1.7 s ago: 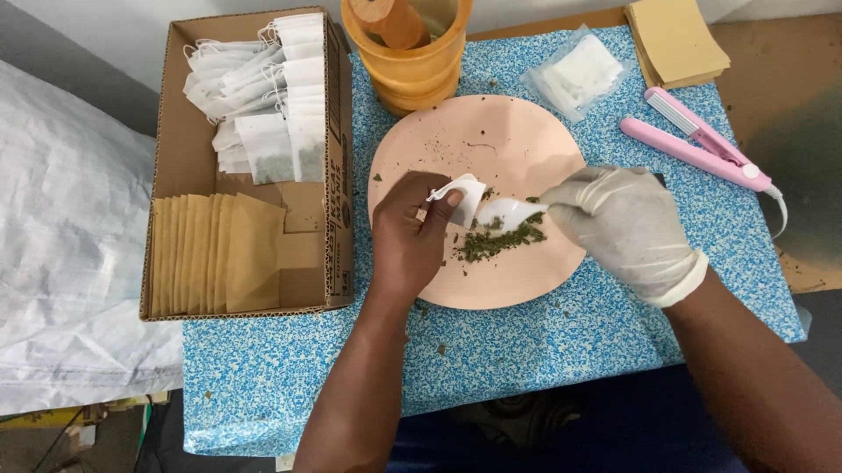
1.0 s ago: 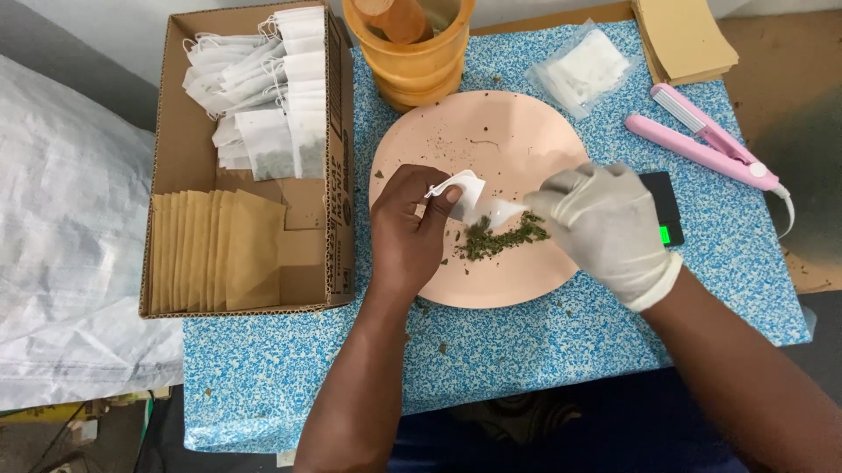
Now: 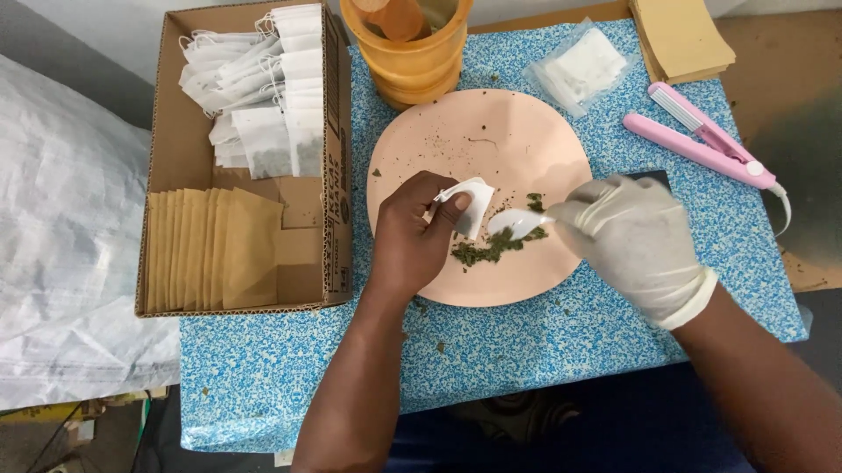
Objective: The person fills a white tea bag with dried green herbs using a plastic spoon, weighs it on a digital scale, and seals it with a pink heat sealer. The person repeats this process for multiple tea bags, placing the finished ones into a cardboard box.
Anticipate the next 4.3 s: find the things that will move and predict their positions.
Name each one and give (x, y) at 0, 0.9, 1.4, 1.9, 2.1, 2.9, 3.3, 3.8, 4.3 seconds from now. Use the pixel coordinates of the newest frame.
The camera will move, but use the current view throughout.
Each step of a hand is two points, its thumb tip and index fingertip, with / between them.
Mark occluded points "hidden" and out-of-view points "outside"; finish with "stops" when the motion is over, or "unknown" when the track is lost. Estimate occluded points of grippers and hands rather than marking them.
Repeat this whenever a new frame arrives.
white tea bag: (471, 206) (478, 214) (487, 225) (489, 219) (486, 214) (499, 222) (500, 222) (493, 221) (489, 217)
white plastic spoon: (537, 219) (567, 200) (564, 184) (570, 183) (571, 184) (568, 189) (557, 194) (531, 191) (518, 189)
left hand: (460, 194)/(461, 197) (469, 207)/(466, 185) (472, 218)/(487, 190) (478, 215)/(487, 176) (475, 210)/(472, 179) (487, 217)/(496, 180) (489, 215)/(497, 178) (479, 211)/(486, 170) (476, 207)/(475, 165)
right hand: (549, 210)/(554, 211) (590, 209)/(576, 193) (607, 182)/(588, 187) (613, 187)/(594, 194) (610, 185)/(588, 192) (601, 188)/(586, 195) (597, 187)/(591, 197) (624, 171)/(592, 203) (637, 195)/(587, 222)

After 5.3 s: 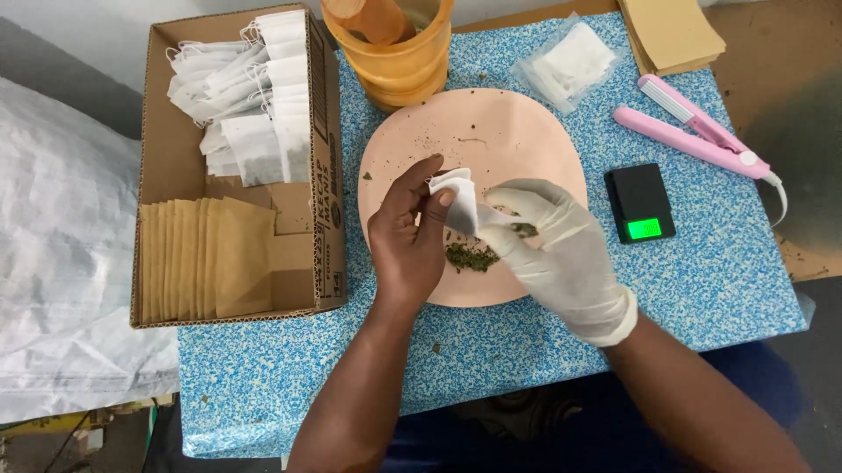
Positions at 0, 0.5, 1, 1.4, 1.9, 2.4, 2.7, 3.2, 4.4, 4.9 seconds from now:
white tea bag: (457, 202) (467, 204) (476, 205) (479, 210) (478, 211) (472, 218) (471, 213) (476, 211) (467, 201) (465, 203)
left hand: (442, 194)/(436, 161) (454, 199)/(442, 165) (446, 197)/(440, 170) (459, 199)/(450, 176) (470, 206)/(454, 173) (449, 194)/(446, 190) (454, 195)/(438, 168) (457, 200)/(452, 189) (448, 196)/(436, 185) (447, 196)/(435, 184)
right hand: (474, 222)/(481, 200) (473, 217)/(479, 203) (485, 202)/(502, 191) (479, 205)/(499, 198) (478, 205)/(495, 205) (483, 210)/(500, 217) (481, 208)/(494, 205) (487, 203)/(501, 201) (682, 211)/(651, 188) (681, 205)/(651, 189)

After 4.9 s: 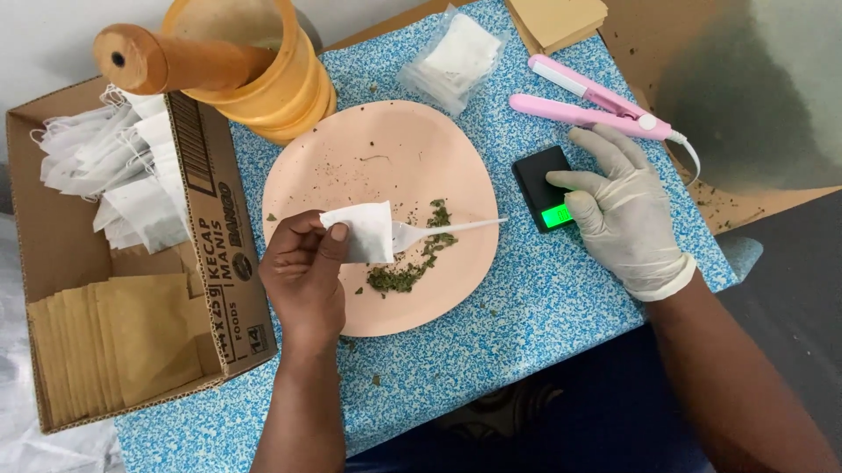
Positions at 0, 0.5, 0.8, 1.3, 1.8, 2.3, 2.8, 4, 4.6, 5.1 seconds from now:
white tea bag: (362, 233) (364, 233) (362, 233) (362, 232) (364, 233) (398, 241) (411, 241) (548, 163) stops
left hand: (338, 231)/(326, 220) (340, 232)/(327, 220) (339, 231)/(326, 220) (332, 229)/(326, 223) (336, 228)/(329, 223) (372, 238)/(363, 231) (384, 242)/(372, 237) (372, 237)/(365, 221) (365, 235)/(361, 219) (364, 236)/(364, 220)
right hand: (571, 194)/(551, 176) (572, 195)/(551, 176) (630, 193)/(579, 182) (620, 192)/(585, 170) (593, 196)/(578, 199) (463, 257)/(463, 221) (426, 250)/(430, 203) (569, 169)/(571, 117) (605, 143)/(611, 115) (604, 144)/(607, 119)

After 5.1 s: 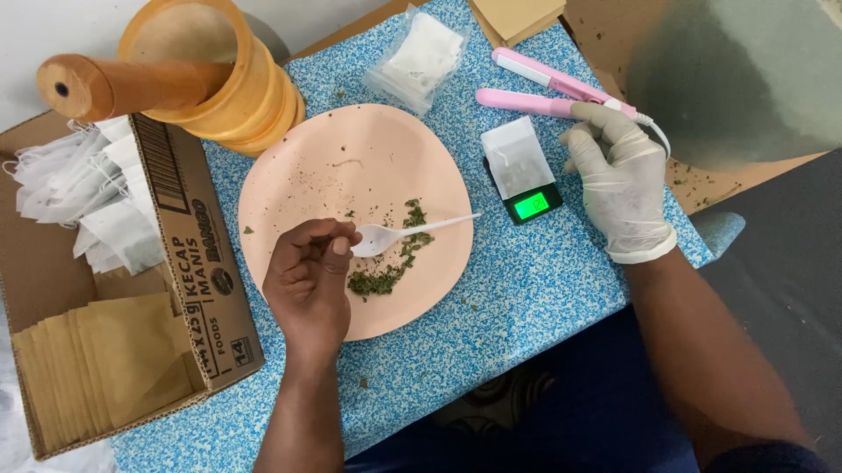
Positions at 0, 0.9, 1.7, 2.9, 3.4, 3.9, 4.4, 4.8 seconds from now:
white tea bag: (517, 158) (517, 158) (517, 158) (502, 165) (359, 289) (359, 282) (312, 236) (296, 232)
left hand: (336, 241)/(335, 226) (338, 241)/(335, 227) (338, 241)/(335, 227) (339, 242)/(333, 224) (342, 270)/(350, 218) (344, 264)/(345, 261) (294, 239)/(297, 226) (277, 239)/(280, 225)
right hand: (569, 132)/(569, 107) (568, 133)/(568, 110) (569, 133)/(569, 110) (508, 127)/(493, 146) (355, 254)/(338, 287) (344, 249)/(332, 251) (551, 99)/(551, 56) (557, 113)/(555, 76)

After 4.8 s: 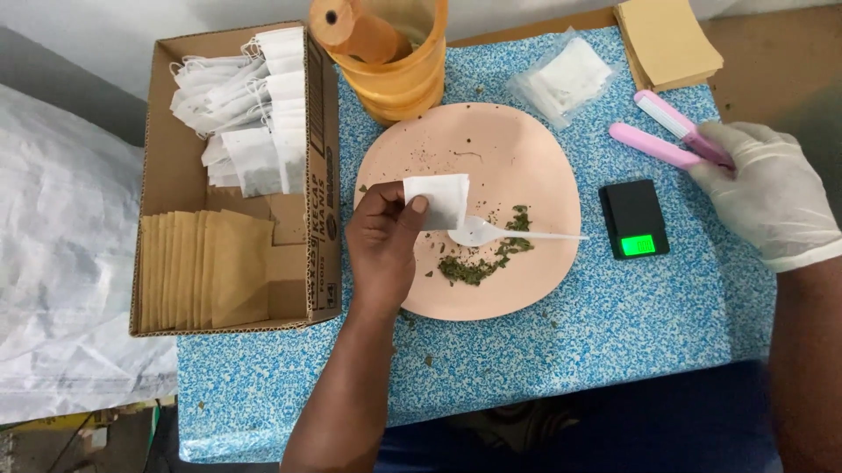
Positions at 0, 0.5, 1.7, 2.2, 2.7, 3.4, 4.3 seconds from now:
white tea bag: (438, 201) (430, 201) (443, 222) (452, 225) stops
pink heat sealer: (688, 142) (686, 131) (447, 193) (467, 192) (456, 198) (461, 206) (460, 208)
left hand: (419, 202)/(417, 191) (412, 199)/(412, 187) (428, 206)/(430, 192) (438, 208)/(441, 196) stops
right hand: (689, 165)/(695, 131) (717, 164)/(716, 112) (483, 213)/(496, 172) (493, 216)/(504, 179) (493, 223)/(509, 183) stops

